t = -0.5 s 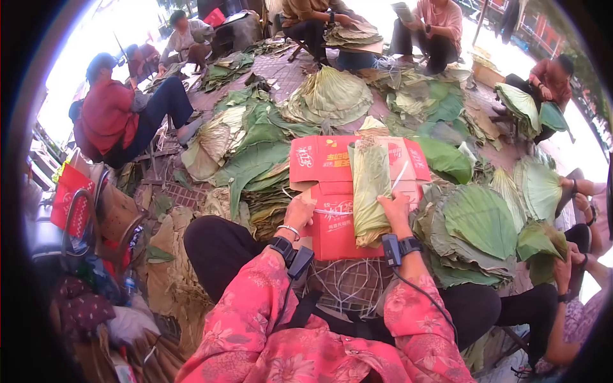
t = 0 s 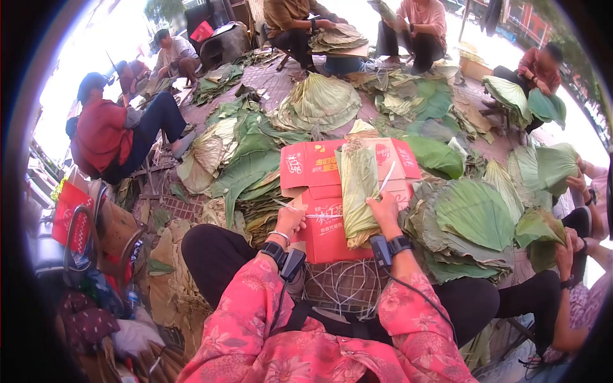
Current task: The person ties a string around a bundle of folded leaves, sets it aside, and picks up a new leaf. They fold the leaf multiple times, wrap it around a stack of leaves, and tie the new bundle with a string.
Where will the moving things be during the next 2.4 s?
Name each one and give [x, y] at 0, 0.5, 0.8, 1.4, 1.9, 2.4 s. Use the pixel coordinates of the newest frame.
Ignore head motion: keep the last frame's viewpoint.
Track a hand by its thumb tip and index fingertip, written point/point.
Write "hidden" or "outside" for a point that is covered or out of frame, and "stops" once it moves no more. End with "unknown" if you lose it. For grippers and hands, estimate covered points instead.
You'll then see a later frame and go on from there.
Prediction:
white tying string: [345, 214] [344, 212] [344, 206] [370, 195] [376, 193] [366, 187]
left hand: [305, 210]/[303, 219] [303, 193]/[307, 197] [327, 176]/[330, 180] [363, 189]/[364, 197] [370, 194]/[368, 199] [360, 192]/[359, 196]
right hand: [367, 200]/[378, 196] [366, 202]/[378, 196] [366, 201]/[377, 198] [382, 180]/[389, 177] [395, 174]/[392, 176] [367, 186]/[365, 185]

